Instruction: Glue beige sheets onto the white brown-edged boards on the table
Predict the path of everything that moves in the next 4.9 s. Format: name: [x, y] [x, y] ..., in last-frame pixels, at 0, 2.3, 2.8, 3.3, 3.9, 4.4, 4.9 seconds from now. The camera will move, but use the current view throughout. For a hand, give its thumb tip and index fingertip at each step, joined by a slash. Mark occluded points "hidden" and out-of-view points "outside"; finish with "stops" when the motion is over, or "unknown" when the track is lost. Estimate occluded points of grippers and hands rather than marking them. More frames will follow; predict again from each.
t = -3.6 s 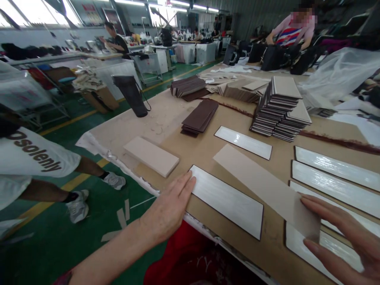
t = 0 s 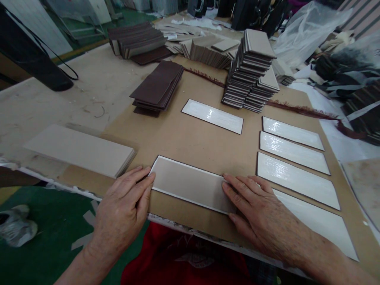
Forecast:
beige sheet: [191, 184] outside [285, 60] [280, 69] stops
white brown-edged board: [191, 186] outside [280, 66] hidden hidden hidden hidden
white brown-edged board: [212, 116] [212, 116] [212, 116] [208, 113] [193, 161] [184, 213] [186, 210]
beige sheet: hidden hidden hidden hidden hidden [90, 153] [90, 139]
right hand: [234, 210]/[223, 186] outside [280, 81]/[277, 84] [225, 118]/[226, 111] [206, 175]/[203, 154] [212, 237]/[197, 201] [230, 224]/[211, 204]

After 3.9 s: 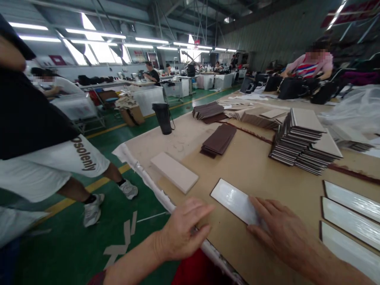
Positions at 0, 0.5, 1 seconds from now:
white brown-edged board: [239, 203] [236, 239] [238, 238]
beige sheet: hidden [176, 173] [182, 165]
left hand: [205, 224]/[215, 206] [176, 186]/[188, 167] [180, 177]/[187, 160]
right hand: [252, 222]/[249, 200] [263, 273]/[250, 232] [281, 276]/[262, 238]

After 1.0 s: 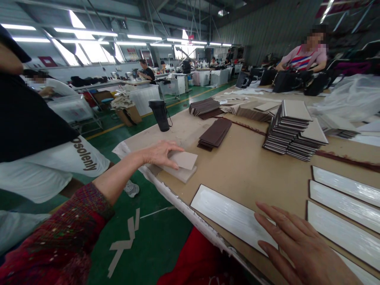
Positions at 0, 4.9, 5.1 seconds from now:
beige sheet: [180, 158] hidden [245, 214]
left hand: [179, 168]/[185, 153] [193, 208]/[196, 194] [193, 207]/[196, 192]

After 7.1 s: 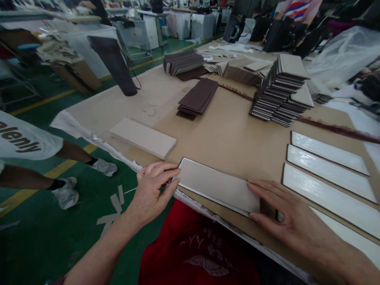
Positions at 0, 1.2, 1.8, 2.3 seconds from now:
left hand: [176, 180]/[182, 173] [177, 182]/[181, 174] [200, 217]/[206, 178] [189, 203]/[194, 178]
right hand: [256, 209]/[248, 185] [254, 214]/[245, 191] [234, 222]/[227, 195] [251, 230]/[249, 199]

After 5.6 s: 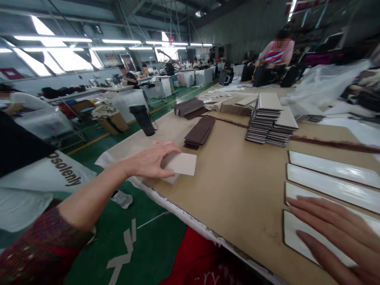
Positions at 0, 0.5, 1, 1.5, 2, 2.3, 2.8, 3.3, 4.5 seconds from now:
beige sheet: [177, 163] [280, 199] outside outside outside outside outside [344, 283] [335, 274]
left hand: [175, 172]/[182, 155] [299, 232]/[326, 203] [304, 258]/[303, 221] [285, 258]/[288, 218] [281, 253]/[285, 214] [282, 250]/[284, 214] [278, 245]/[284, 215] [281, 246]/[288, 221] [277, 245]/[283, 229]
right hand: [301, 236]/[291, 208] [362, 264]/[355, 223] unknown

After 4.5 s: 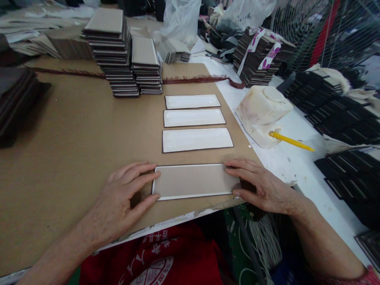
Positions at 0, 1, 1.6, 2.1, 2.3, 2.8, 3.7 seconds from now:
beige sheet: [195, 180] [197, 180] [195, 190] [200, 41] outside [135, 32] [139, 43]
white brown-edged board: [195, 182] [195, 182] [193, 195] [195, 38] outside [133, 34] hidden
left hand: [157, 194]/[160, 175] [166, 208]/[166, 182] [154, 213]/[163, 182] [135, 187]/[119, 152] [147, 186]/[134, 153] [150, 185]/[147, 154] [155, 171]/[155, 142]
right hand: [238, 191]/[225, 171] [239, 195]/[232, 172] [245, 199]/[224, 191] [240, 60]/[228, 45] [191, 13]/[193, 15] [142, 58]/[144, 53] [234, 131]/[228, 123]

